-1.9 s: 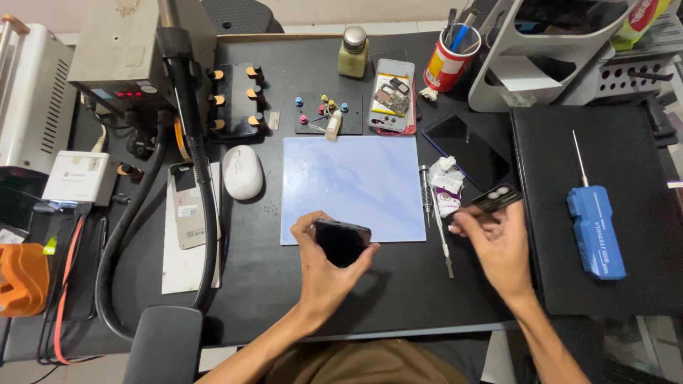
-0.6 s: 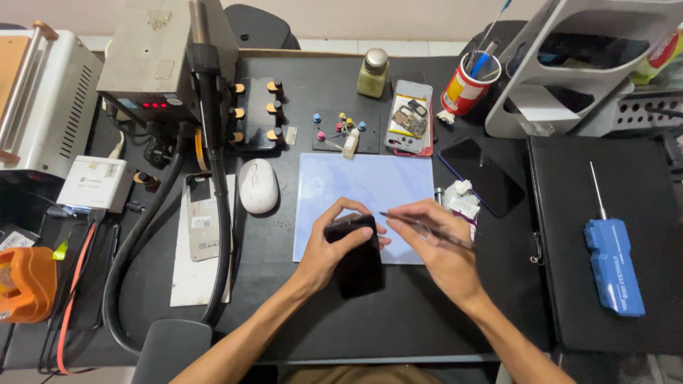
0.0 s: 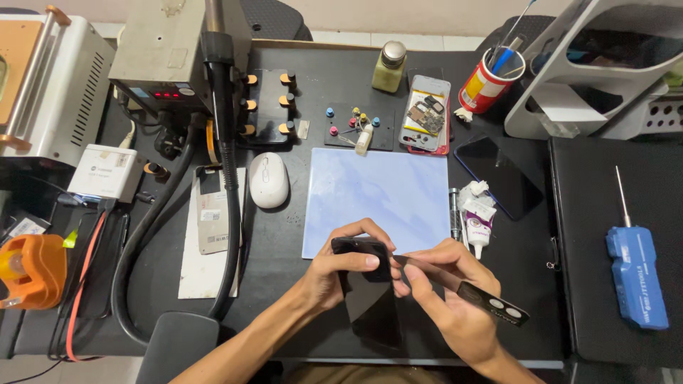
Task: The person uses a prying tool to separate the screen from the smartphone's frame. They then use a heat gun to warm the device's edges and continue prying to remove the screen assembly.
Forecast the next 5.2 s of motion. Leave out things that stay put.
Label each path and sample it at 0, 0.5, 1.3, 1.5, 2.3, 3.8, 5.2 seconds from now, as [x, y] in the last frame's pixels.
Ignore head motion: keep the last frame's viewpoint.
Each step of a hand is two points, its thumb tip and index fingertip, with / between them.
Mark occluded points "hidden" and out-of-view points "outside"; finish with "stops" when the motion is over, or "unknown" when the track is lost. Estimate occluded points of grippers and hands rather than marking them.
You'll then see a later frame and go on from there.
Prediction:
black smartphone: [368, 293] [369, 282] [368, 273] [366, 265] stops
flat metal prying tool with black handle: [470, 291] [458, 286] [451, 281] [449, 282] [446, 284] [447, 283] [433, 296]
left hand: [371, 261]/[386, 250] [381, 260]/[388, 248] [387, 258]/[391, 245] [387, 257]/[391, 244] [386, 258]/[390, 243] [382, 245]/[393, 242] [379, 246]/[392, 246]
right hand: [410, 275]/[412, 265] [410, 265]/[411, 258] [407, 259]/[411, 253] [406, 259]/[411, 252] [404, 262]/[407, 251] [402, 255]/[404, 248] [394, 270]/[395, 266]

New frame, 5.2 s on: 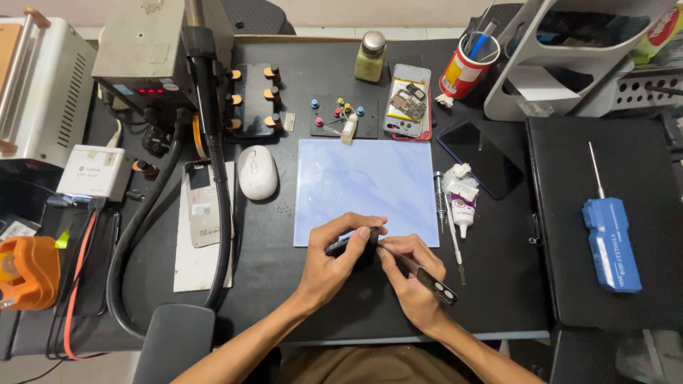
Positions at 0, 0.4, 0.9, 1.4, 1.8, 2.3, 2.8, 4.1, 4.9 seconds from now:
flat metal prying tool with black handle: [422, 276] [407, 273] [409, 259] [439, 259] [452, 274] [448, 279] [445, 282] stops
left hand: [366, 229]/[378, 229] [362, 225]/[374, 225] [364, 227]/[375, 227] [372, 233]/[384, 232] [367, 238]/[384, 233] [370, 246]/[386, 240] stops
right hand: [383, 254]/[383, 249] [377, 264]/[380, 263] [382, 267]/[383, 261] [407, 254]/[403, 244] [404, 253]/[406, 241] [399, 258]/[401, 247] [397, 257]/[400, 246] [399, 255]/[399, 246] [395, 252]/[396, 243]

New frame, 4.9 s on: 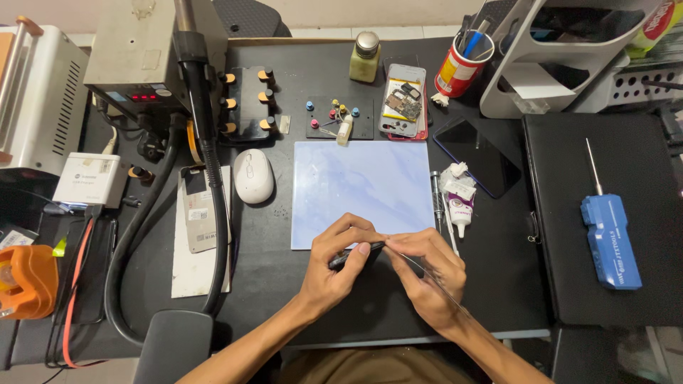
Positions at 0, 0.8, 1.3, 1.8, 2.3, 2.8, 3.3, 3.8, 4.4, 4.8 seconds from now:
black smartphone: [356, 256] [353, 260] [357, 260] [358, 260] [350, 268] [345, 259] [344, 254] [332, 239] [336, 251] [336, 252]
flat metal prying tool with black handle: [435, 281] [431, 270] [435, 269] [436, 271] [418, 290] [409, 283] [407, 266] [402, 278] [363, 288] [364, 288]
left hand: [367, 247]/[381, 240] [364, 257]/[377, 248] [362, 253]/[376, 252] [364, 252]/[374, 251] [356, 270]/[349, 261] [370, 270]/[343, 252] [366, 261]/[344, 234] [353, 231]/[319, 215] [356, 247]/[330, 232] [356, 251]/[331, 235]
right hand: [390, 253]/[391, 243] [389, 273]/[393, 257] [395, 269]/[394, 261] [396, 268]/[394, 262] [381, 274]/[381, 266] [378, 268]/[376, 257] [373, 257]/[372, 247] [374, 253]/[383, 250] [351, 256]/[365, 255] [349, 258]/[362, 255]

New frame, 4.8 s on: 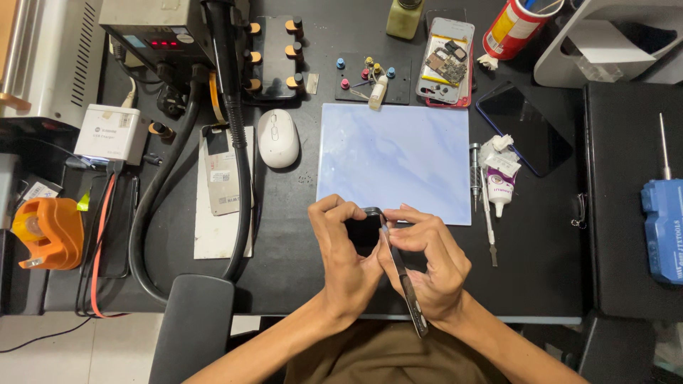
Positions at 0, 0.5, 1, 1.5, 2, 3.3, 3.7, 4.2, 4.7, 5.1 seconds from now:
black smartphone: [364, 230] [361, 236] [360, 236] [362, 235] [383, 202] [399, 197] stops
flat metal prying tool with black handle: [404, 279] [402, 281] [402, 279] [406, 280] [525, 220] [513, 213] stops
hot air gun with black hose: [223, 26] [223, 26] [223, 26] [223, 26] [223, 26] [223, 26] outside [438, 81] [618, 77] [573, 124]
left hand: [384, 230]/[359, 213] [387, 231]/[357, 219] [386, 230]/[355, 210] [384, 228]/[366, 211] [398, 209]/[385, 162] [240, 47]/[198, 45] [240, 48]/[232, 55] [364, 149]/[366, 114] [364, 151]/[344, 120] [244, 70]/[190, 43]
right hand: [378, 238]/[394, 237] [377, 238]/[391, 230] [377, 242]/[391, 233] [377, 241]/[389, 231] [490, 216]/[490, 212] [427, 181]/[444, 157] [315, 165]/[325, 141] [380, 132]/[348, 84] [572, 69]/[590, 51] [614, 60]/[588, 60]

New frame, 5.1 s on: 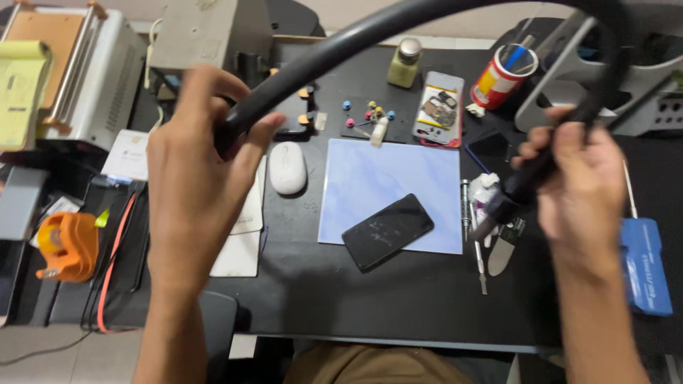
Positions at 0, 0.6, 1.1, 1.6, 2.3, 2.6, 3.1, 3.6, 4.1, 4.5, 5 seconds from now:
hot air gun with black hose: [537, 171] [454, 168] [433, 178] [437, 192] [417, 167] [408, 158] [383, 164] [359, 184] [358, 184] [358, 183] [369, 180]
left hand: [278, 121]/[238, 100] [456, 203]/[452, 132] [447, 196]/[450, 161] [454, 206]/[452, 186] [431, 179]/[430, 161] [423, 175]/[425, 149] [404, 174]/[399, 169] [380, 185]/[374, 175] [381, 186]/[375, 180] [379, 186]/[374, 181] [390, 182]/[385, 173]
right hand: [569, 122]/[551, 120] [442, 164]/[453, 122] [543, 205]/[554, 191] [513, 213]/[521, 204] [509, 211]/[515, 202] [510, 210]/[514, 202] stops

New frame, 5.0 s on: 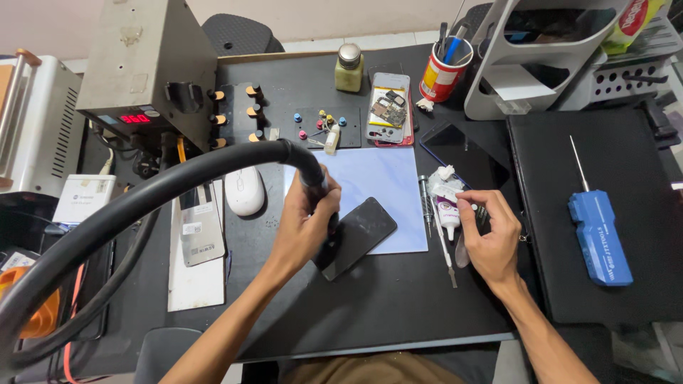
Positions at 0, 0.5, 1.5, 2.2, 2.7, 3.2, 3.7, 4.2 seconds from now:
hot air gun with black hose: [317, 193] [362, 161] [396, 185] [368, 213] [345, 229] [327, 243] [360, 227] [396, 198]
left hand: [337, 193]/[331, 185] [381, 164]/[376, 160] [416, 197]/[408, 196] [389, 227]/[383, 218] [365, 243]/[361, 227] [348, 254]/[344, 243] [385, 240]/[376, 241] [416, 212]/[406, 210]

